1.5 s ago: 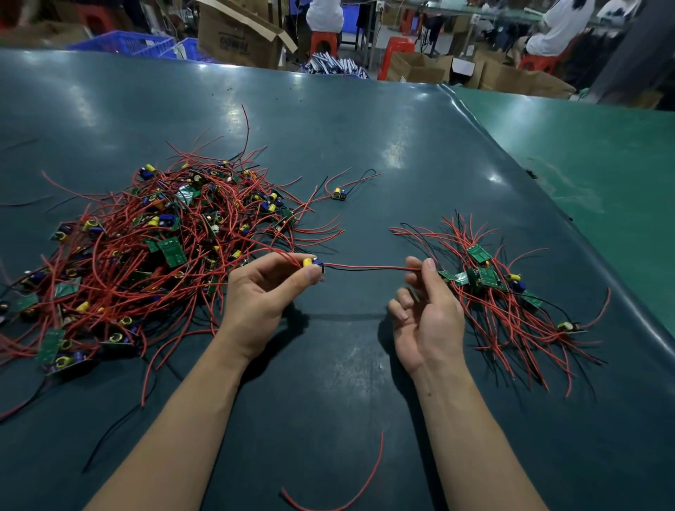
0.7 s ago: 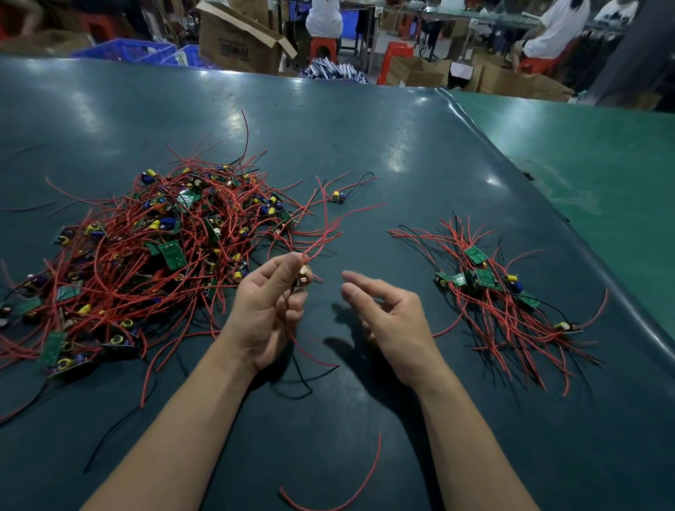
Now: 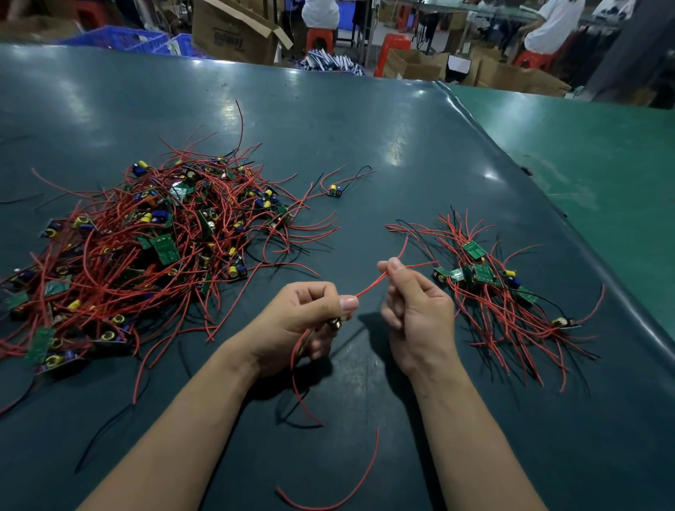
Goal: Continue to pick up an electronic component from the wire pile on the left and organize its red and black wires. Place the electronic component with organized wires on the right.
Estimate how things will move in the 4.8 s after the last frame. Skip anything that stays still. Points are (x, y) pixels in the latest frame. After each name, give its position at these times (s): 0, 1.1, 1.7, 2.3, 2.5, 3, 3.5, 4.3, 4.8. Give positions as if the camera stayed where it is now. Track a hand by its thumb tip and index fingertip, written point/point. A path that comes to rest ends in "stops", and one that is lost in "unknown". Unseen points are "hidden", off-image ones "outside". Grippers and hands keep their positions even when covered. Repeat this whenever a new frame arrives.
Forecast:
small circuit board with red and black wires: (335, 321) (324, 323) (330, 330) (325, 320) (327, 323) (323, 296) (333, 275) (436, 269) hidden
left hand: (358, 304)/(330, 319) (350, 308)/(338, 330) (354, 312)/(338, 338) (347, 300)/(340, 326) (352, 304)/(344, 330) (323, 272)/(338, 282) (330, 273)/(319, 273) (306, 253)/(318, 270) (298, 263)/(301, 281)
right hand: (386, 263)/(378, 270) (393, 268)/(398, 256) (416, 266)/(412, 265) (359, 281)/(341, 290) (383, 265)/(370, 273) (321, 301)/(327, 320) (341, 291)/(345, 263) (451, 278)/(440, 263) (426, 276)/(420, 262)

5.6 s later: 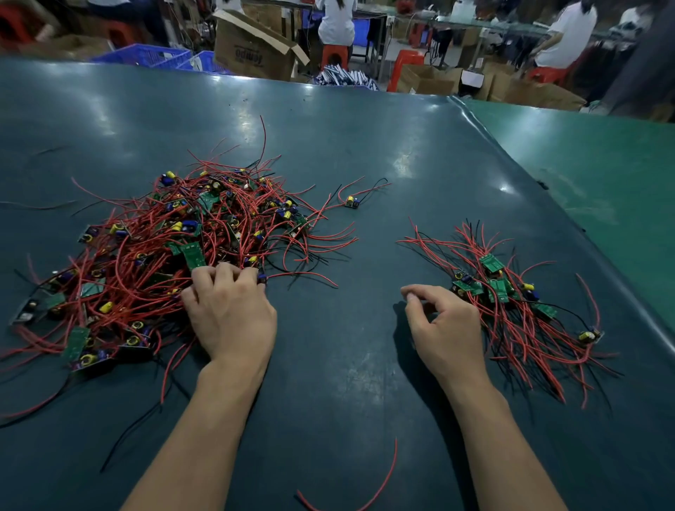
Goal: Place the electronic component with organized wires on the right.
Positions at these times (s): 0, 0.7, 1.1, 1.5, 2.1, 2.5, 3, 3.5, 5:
small circuit board with red and black wires: (259, 277) (345, 279) (365, 311) (380, 286) (368, 302) (365, 313) (366, 301) (361, 297) (358, 296)
left hand: (256, 285)/(250, 279) (336, 280)/(338, 276) (358, 286)/(351, 285) (323, 268)/(307, 257) (366, 297)/(367, 306) (366, 298)/(359, 322) (362, 294)/(365, 305) (359, 289)/(360, 300) (357, 286)/(358, 299)
right hand: (413, 296)/(402, 289) (384, 285)/(366, 285) (368, 297)/(361, 290) (394, 279)/(391, 278) (389, 288)/(380, 276) (373, 303)/(366, 294) (377, 288)/(371, 298) (382, 285)/(370, 283) (437, 267)/(431, 265)

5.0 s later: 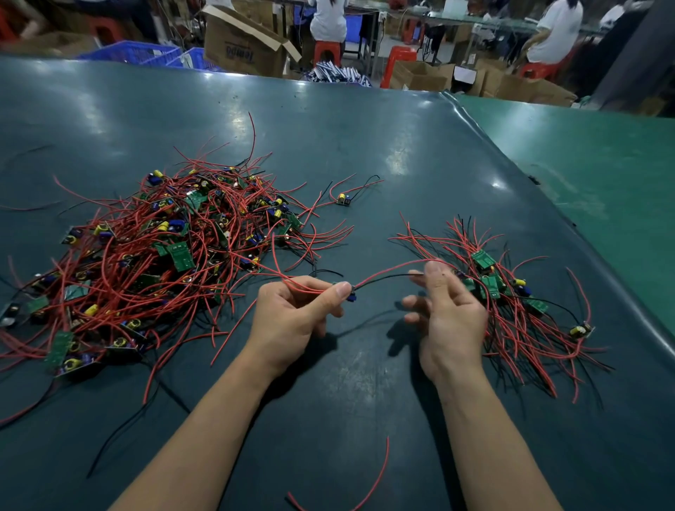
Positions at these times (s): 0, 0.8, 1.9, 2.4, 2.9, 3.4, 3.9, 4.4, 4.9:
small circuit board with red and black wires: (349, 294) (359, 303) (349, 292) (325, 283) (352, 305) (346, 285) (354, 292) (354, 295) (345, 286)
left hand: (347, 285)/(349, 297) (358, 297)/(357, 306) (354, 284)/(347, 293) (346, 279)/(323, 265) (365, 316)/(363, 283) (346, 293)/(344, 279) (355, 300)/(352, 288) (354, 302)/(350, 291) (344, 295)/(342, 279)
right hand: (428, 263)/(423, 262) (444, 268)/(437, 287) (448, 270)/(442, 281) (345, 297)/(343, 276) (367, 285)/(362, 289) (365, 289)/(364, 284) (432, 267)/(412, 273) (446, 267)/(429, 273) (402, 269)/(372, 277)

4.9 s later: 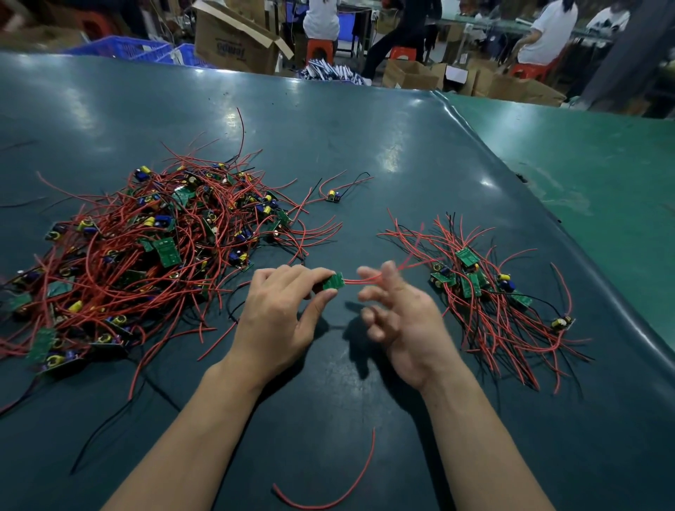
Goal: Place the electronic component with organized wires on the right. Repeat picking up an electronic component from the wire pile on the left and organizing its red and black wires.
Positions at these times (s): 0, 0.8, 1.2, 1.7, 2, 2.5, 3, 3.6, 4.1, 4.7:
small circuit board with red and black wires: (332, 281) (362, 292) (370, 285) (445, 267) hidden hidden hidden hidden hidden hidden
loose red wire: hidden hidden hidden hidden hidden (381, 272) (369, 289) (344, 316) stops
small circuit board with red and black wires: hidden hidden hidden hidden hidden hidden hidden (299, 265) (361, 275) (356, 273)
left hand: (331, 289)/(329, 274) (338, 297)/(339, 290) (323, 282)/(321, 281) (285, 283)/(274, 273) (272, 271)/(272, 260) (336, 288)/(340, 273) (259, 280)/(230, 248) (288, 269)/(299, 258) (348, 292)/(339, 290) (347, 298)/(351, 256)
right hand: (389, 263)/(360, 272) (456, 261)/(430, 266) (373, 273)/(370, 291) (443, 267)/(434, 270) (438, 261)/(416, 260) (353, 291)/(343, 282) (384, 300)/(384, 254) (365, 283)/(356, 281) (357, 282)/(362, 272) (347, 286)/(352, 280)

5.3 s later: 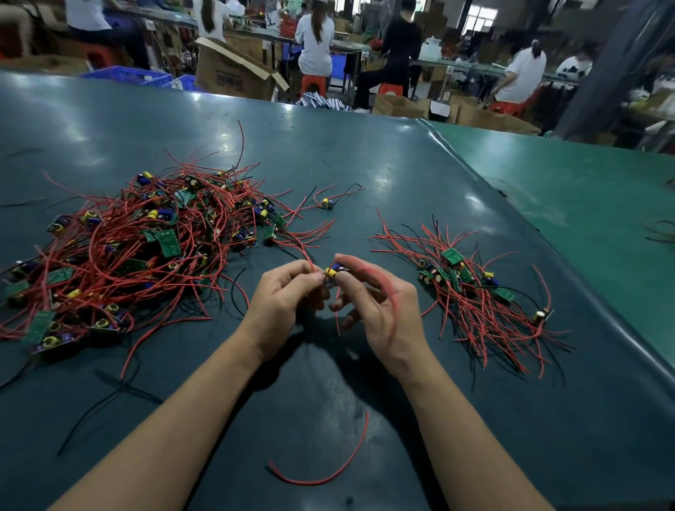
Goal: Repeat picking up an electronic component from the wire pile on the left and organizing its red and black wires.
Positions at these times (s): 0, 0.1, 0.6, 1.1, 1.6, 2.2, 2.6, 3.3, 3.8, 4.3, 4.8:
small circuit board with red and black wires: (334, 274) (332, 270) (329, 238) (322, 235) (336, 236) (336, 247) (338, 250) (323, 233) (335, 244) (309, 227) (280, 217)
left hand: (320, 277)/(330, 281) (330, 278)/(330, 262) (311, 235)/(309, 237) (307, 227)/(315, 227) (332, 240)/(334, 233) (334, 248)/(334, 241) (334, 252)/(340, 246) (317, 233)/(325, 235) (332, 248)/(334, 240) (302, 220)/(304, 221) (268, 201)/(285, 209)
right hand: (339, 277)/(333, 262) (343, 271)/(338, 263) (347, 240)/(342, 244) (338, 238)/(330, 245) (346, 234)/(341, 237) (394, 232)/(377, 241) (416, 237)/(399, 249) (391, 215)/(356, 230) (359, 229)/(346, 238) (376, 239)/(363, 245) (371, 236)/(358, 249)

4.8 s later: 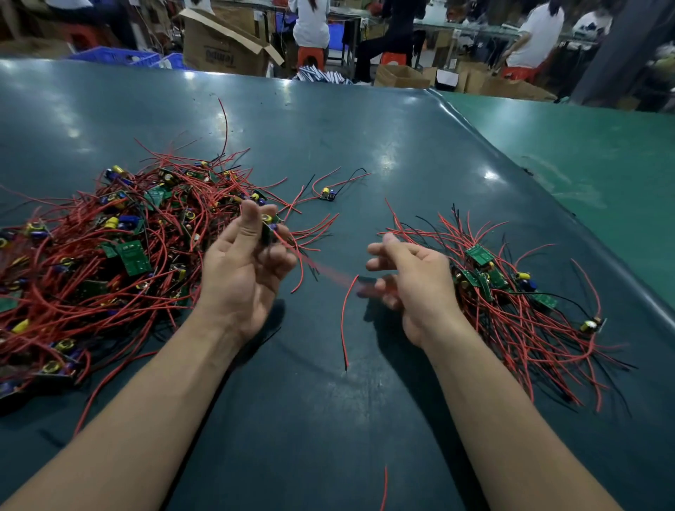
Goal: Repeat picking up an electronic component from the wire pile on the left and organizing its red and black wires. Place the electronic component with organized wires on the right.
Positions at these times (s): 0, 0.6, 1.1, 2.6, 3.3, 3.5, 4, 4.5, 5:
small circuit board with red and black wires: (268, 224) (335, 298) (329, 313) (322, 273) (480, 217) (485, 272) stops
small circuit board with red and black wires: (260, 234) (260, 234) (260, 234) (260, 234) (269, 245) (271, 248) (276, 253) (267, 214) (302, 238)
left hand: (252, 204)/(275, 212) (354, 270)/(358, 305) (358, 289)/(351, 324) (330, 241)/(350, 264) (247, 208)/(279, 231) (288, 227)/(298, 240) (285, 255)/(274, 239) (261, 222)/(258, 202) (300, 246)/(311, 212)
right hand: (382, 237)/(367, 254) (386, 227)/(369, 241) (413, 217)/(402, 223) (396, 211)/(374, 254) (441, 200)/(442, 201) (412, 228)/(404, 233) (372, 235)/(357, 245) (360, 244)/(351, 246) (315, 267)/(316, 241)

